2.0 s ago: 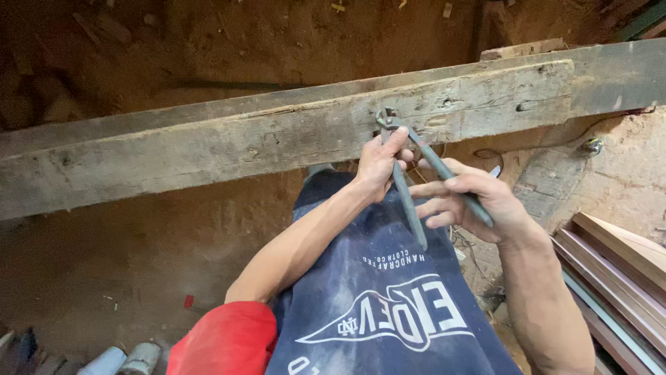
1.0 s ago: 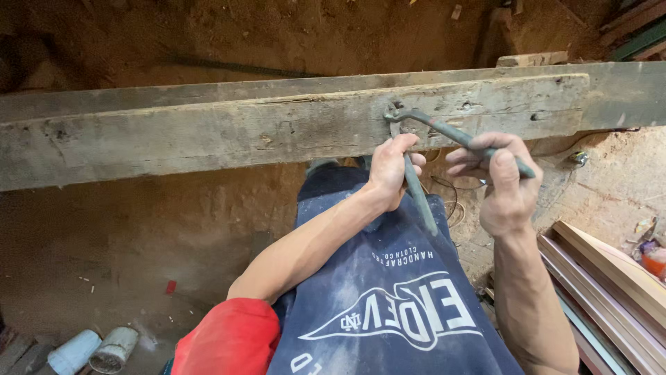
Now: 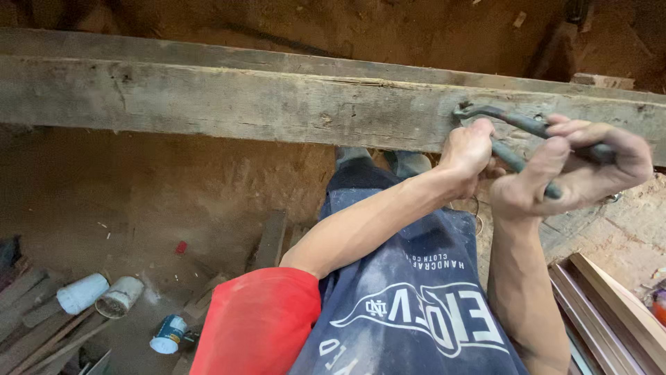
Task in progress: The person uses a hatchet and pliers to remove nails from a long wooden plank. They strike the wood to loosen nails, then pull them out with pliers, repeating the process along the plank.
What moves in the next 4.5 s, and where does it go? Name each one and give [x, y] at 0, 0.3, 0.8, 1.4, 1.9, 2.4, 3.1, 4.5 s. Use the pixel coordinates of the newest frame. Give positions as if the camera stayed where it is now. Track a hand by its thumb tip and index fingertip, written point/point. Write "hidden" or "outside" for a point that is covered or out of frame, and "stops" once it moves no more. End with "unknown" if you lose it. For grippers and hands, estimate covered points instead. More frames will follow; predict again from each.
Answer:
large dark metal pincers: [515, 139] [524, 116] [528, 127] [487, 111] [482, 108] [484, 90] [575, 104] [575, 104]
left hand: [488, 124]/[495, 140] [448, 126]/[448, 126] [423, 91]/[417, 92] [402, 106]/[405, 91] [407, 108]/[409, 93] [449, 120]/[451, 104] [488, 220]/[479, 209] [503, 202]/[497, 196]
right hand: [565, 143]/[604, 134] [628, 116]/[647, 110] [613, 144]/[660, 129] [580, 119]/[589, 104] [579, 122]/[589, 106] [561, 124]/[575, 121] [455, 214]/[453, 213] [515, 194]/[519, 188]

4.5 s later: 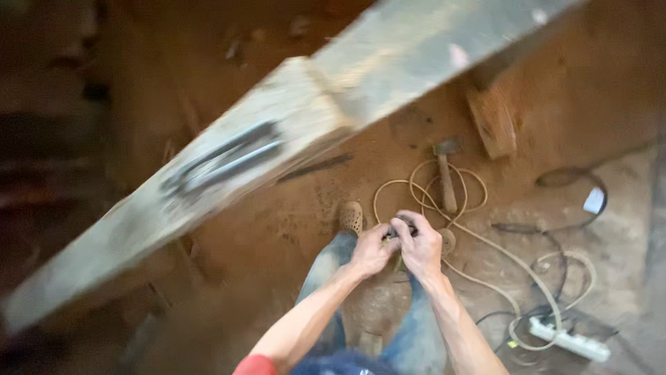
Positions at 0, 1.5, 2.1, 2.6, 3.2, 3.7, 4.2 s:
green and yellow cutting pliers: [396, 231] [213, 177] [222, 191] [228, 193] [188, 198] [223, 182] [212, 180]
left hand: [399, 239]/[395, 232] [172, 177]/[166, 167] [170, 178]/[164, 167] [198, 171]/[201, 168] [195, 160]/[194, 160] [173, 171]/[175, 167] [173, 170]/[176, 168]
right hand: [396, 222]/[404, 210] [219, 197]/[222, 181] [225, 215]/[228, 214] [230, 222]/[229, 211] [196, 219]/[185, 184] [231, 200]/[232, 193] [216, 198]/[223, 192]

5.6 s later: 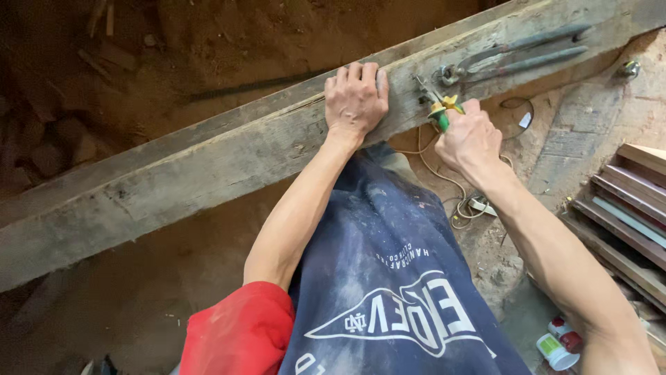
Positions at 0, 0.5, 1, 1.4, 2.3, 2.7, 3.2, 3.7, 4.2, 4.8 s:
large dark metal pincers: [515, 55] [515, 55] [515, 55] [515, 55] [502, 59] [495, 61] [553, 56] outside stops
green and yellow cutting pliers: [441, 107] [441, 107] [425, 126] [325, 135] [498, 39] [469, 90] [630, 71] outside [649, 70] [649, 70]
long weathered wooden plank: [312, 135] [312, 135] [312, 135] [312, 135] [312, 135] [312, 135] [312, 135] [312, 135] [312, 135] [273, 107]
left hand: [383, 72]/[371, 69] [382, 77]/[373, 73] [390, 86]/[400, 52] [290, 152]/[249, 132] [404, 143]/[397, 114] [424, 131]/[425, 112] [465, 97]/[460, 81] [472, 101]/[488, 39] [422, 106]/[424, 100] [294, 115]/[283, 129]
right hand: [450, 130]/[448, 120] [443, 136]/[447, 125] [434, 135]/[412, 104] [382, 120]/[376, 103] [518, 52]/[543, 7] [470, 104]/[487, 67] [522, 65]/[533, 63] [586, 23]/outside [511, 51]/[503, 2] [443, 81]/[390, 44]

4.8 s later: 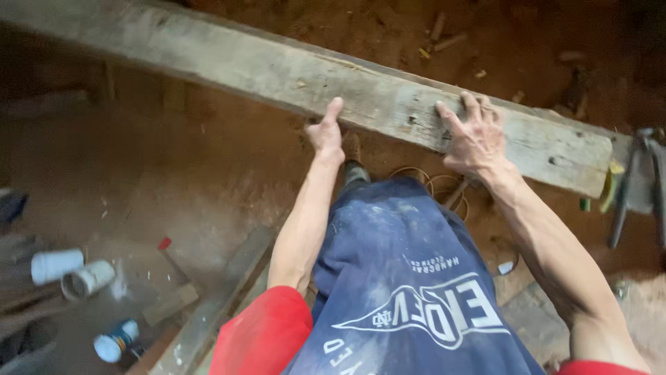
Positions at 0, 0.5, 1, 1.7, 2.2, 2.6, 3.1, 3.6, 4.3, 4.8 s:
long weathered wooden plank: [323, 85] [338, 99] [332, 89] [337, 90] [321, 87] [306, 106] [341, 101] [361, 111] [370, 101] [329, 92]
left hand: [337, 100]/[315, 108] [323, 99]/[320, 106] [324, 80]/[310, 100] [383, 99]/[345, 64] [330, 87]/[332, 65] [359, 134]/[340, 100] [361, 140]/[360, 71] [322, 134]/[370, 86] [351, 117]/[362, 73] [344, 96]/[350, 70]
right hand: [456, 156]/[439, 103] [455, 170]/[471, 136] [464, 152]/[469, 137] [489, 150]/[492, 120] [416, 155]/[441, 108] [431, 129]/[452, 103] [411, 142]/[443, 110] [406, 157]/[437, 119] [425, 131]/[454, 114] [428, 127]/[456, 91]

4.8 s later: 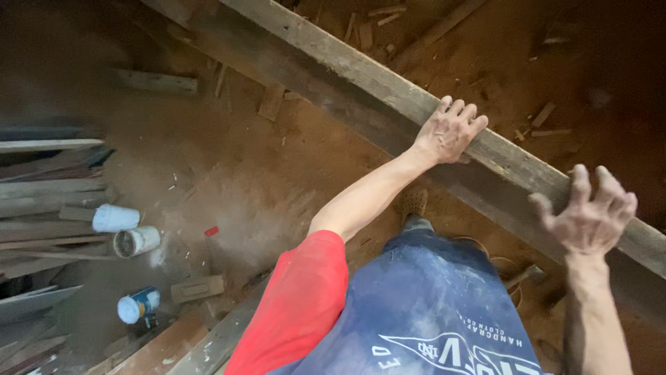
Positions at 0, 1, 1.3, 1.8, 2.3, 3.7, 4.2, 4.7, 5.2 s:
long weathered wooden plank: [442, 135] [555, 201] [546, 203] [490, 265] outside outside hidden hidden hidden
left hand: [460, 142]/[478, 121] [456, 205]/[456, 162] [449, 238]/[440, 196] [450, 310]/[420, 274] outside outside/[405, 374] [326, 311]/[324, 306] [292, 263]/[293, 261] [275, 252]/[280, 251]
right hand: [536, 198]/[582, 173] outside outside [661, 229]/[618, 163] outside [379, 243]/[381, 224] [366, 253]/[370, 248] [312, 209]/[313, 191] [254, 206]/[237, 188]

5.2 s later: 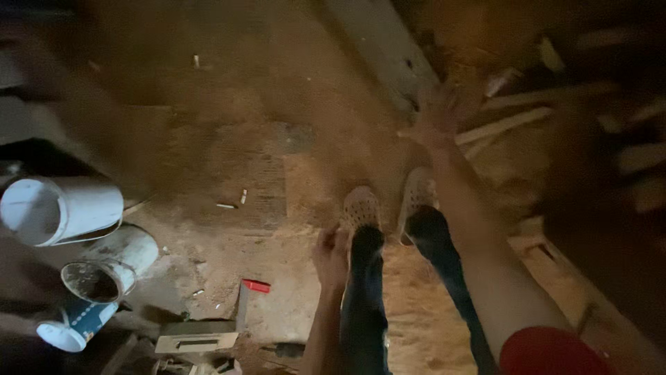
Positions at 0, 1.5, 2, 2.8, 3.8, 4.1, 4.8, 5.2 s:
shorter cracked wooden plank with dark holes: [385, 52] outside outside outside outside outside outside outside
left hand: [344, 232]/[340, 226] outside outside outside outside outside outside outside
right hand: [393, 130]/[419, 79] outside outside outside outside outside outside outside

